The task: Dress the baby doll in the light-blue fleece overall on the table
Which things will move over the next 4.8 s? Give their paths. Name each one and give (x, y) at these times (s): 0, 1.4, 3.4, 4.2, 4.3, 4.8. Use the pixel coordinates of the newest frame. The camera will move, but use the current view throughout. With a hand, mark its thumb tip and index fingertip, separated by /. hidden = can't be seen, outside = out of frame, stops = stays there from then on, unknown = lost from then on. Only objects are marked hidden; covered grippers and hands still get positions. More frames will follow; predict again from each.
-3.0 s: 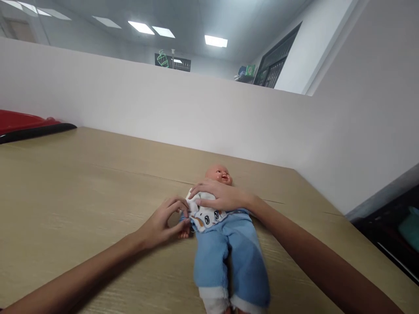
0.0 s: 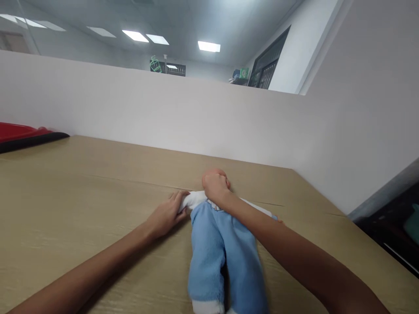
light-blue fleece overall: (223, 240) (221, 244) (203, 241) (206, 238) (206, 239) (217, 243)
left hand: (188, 210)/(191, 198) (247, 215)/(245, 214) (225, 192)/(224, 192) (193, 205)/(192, 203) (190, 209)/(189, 210) (196, 210)/(193, 218)
right hand: (208, 191)/(207, 189) (268, 220)/(272, 203) unknown

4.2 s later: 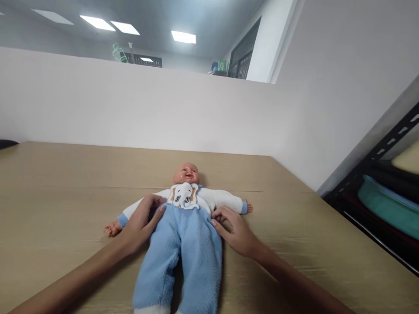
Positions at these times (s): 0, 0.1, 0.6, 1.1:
light-blue fleece overall: (182, 237) (182, 239) (195, 240) (193, 234)
left hand: (166, 205)/(167, 203) (163, 209)/(164, 210) (170, 210)/(169, 219) (169, 206)/(168, 211)
right hand: (213, 220)/(213, 222) (214, 217)/(214, 223) (213, 202)/(213, 205) (210, 199)/(212, 196)

